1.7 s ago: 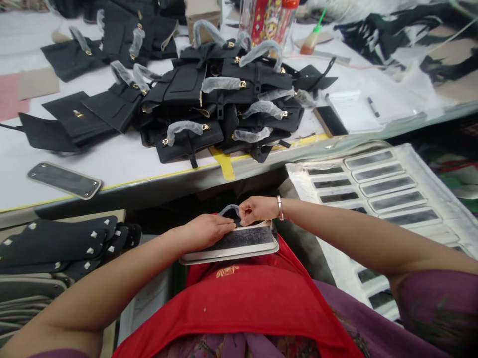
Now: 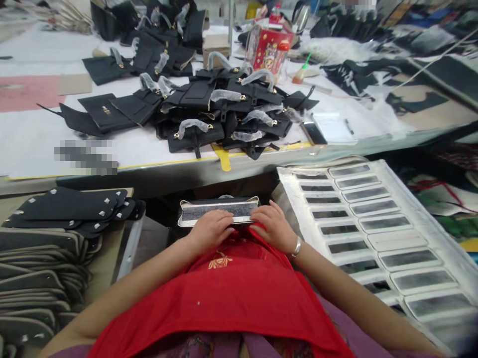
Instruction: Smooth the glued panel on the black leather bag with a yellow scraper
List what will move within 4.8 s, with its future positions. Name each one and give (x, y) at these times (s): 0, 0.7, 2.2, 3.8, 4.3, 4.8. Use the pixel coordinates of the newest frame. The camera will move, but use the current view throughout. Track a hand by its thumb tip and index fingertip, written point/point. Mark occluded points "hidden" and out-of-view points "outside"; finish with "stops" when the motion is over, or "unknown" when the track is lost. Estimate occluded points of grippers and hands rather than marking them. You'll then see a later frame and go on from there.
left hand: (232, 230)/(233, 224) (234, 219)/(231, 220) (213, 215)/(210, 217) (187, 217)/(192, 213) unknown
right hand: (252, 226)/(250, 221) (252, 219)/(261, 213) (232, 213)/(225, 222) unknown

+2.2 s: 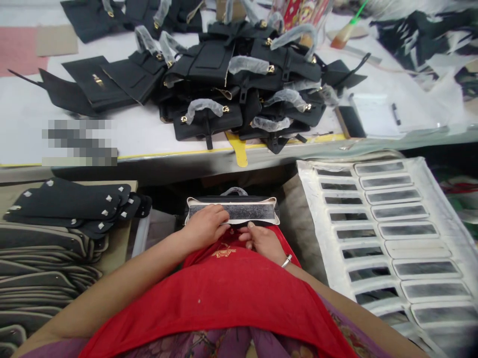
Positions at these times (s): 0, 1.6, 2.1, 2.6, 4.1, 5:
black leather bag with glued panel: (232, 212) (233, 210) (238, 214) (243, 219) stops
yellow scraper: (238, 148) (238, 148) (238, 148) (238, 148) (304, 204) (292, 216)
left hand: (228, 225)/(224, 225) (199, 225)/(204, 221) unknown

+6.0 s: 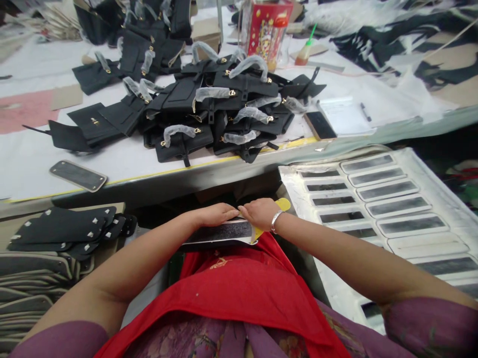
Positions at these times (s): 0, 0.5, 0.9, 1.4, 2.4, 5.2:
black leather bag with glued panel: (217, 233) (213, 232) (212, 230) (209, 230) (205, 235) (202, 234)
yellow scraper: (263, 217) (245, 209) (240, 209) (280, 232) (269, 243) (232, 223)
left hand: (240, 213)/(236, 223) (223, 215)/(225, 220) (212, 218)/(216, 212) (248, 251)/(245, 208) (241, 235)/(247, 211) (218, 234)/(217, 213)
right hand: (238, 209)/(248, 215) (221, 212)/(230, 212) (214, 206)/(226, 204) (267, 213)/(271, 220) (254, 220)/(255, 225) (223, 198)/(232, 215)

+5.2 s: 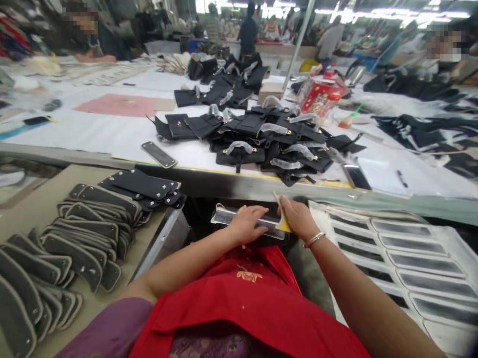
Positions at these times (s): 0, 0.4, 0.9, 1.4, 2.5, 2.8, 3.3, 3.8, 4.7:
yellow scraper: (285, 218) (241, 200) (230, 195) (232, 197) (239, 203) (241, 205) (250, 210) (262, 215) (233, 250)
left hand: (265, 226)/(267, 210) (209, 202)/(224, 203) (205, 204)/(224, 210) unknown
right hand: (283, 197)/(281, 215) (225, 195)/(233, 199) (214, 201)/(222, 203) (216, 204)/(223, 205) (219, 203)/(226, 208) (221, 204)/(228, 209) (229, 207)/(238, 213) (249, 199)/(257, 212) (227, 233)/(227, 243)

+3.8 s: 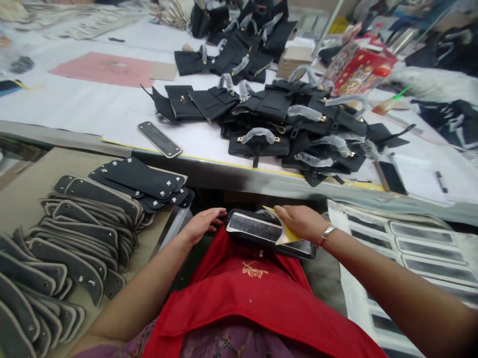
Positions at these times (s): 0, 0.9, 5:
yellow scraper: (289, 229) (253, 269) hidden
left hand: (220, 211)/(226, 211) (220, 212)/(239, 211) unknown
right hand: (274, 208)/(281, 222) (246, 248)/(245, 260) unknown

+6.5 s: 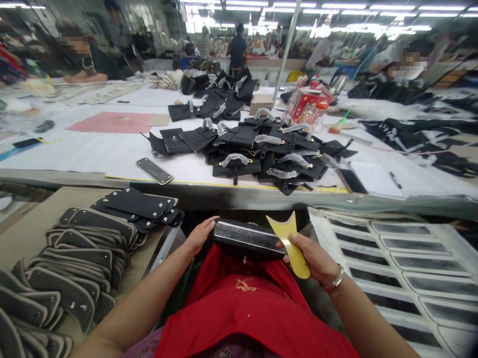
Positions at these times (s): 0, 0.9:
yellow scraper: (291, 245) (270, 189)
right hand: (287, 235)/(283, 237) (273, 184)/(266, 191)

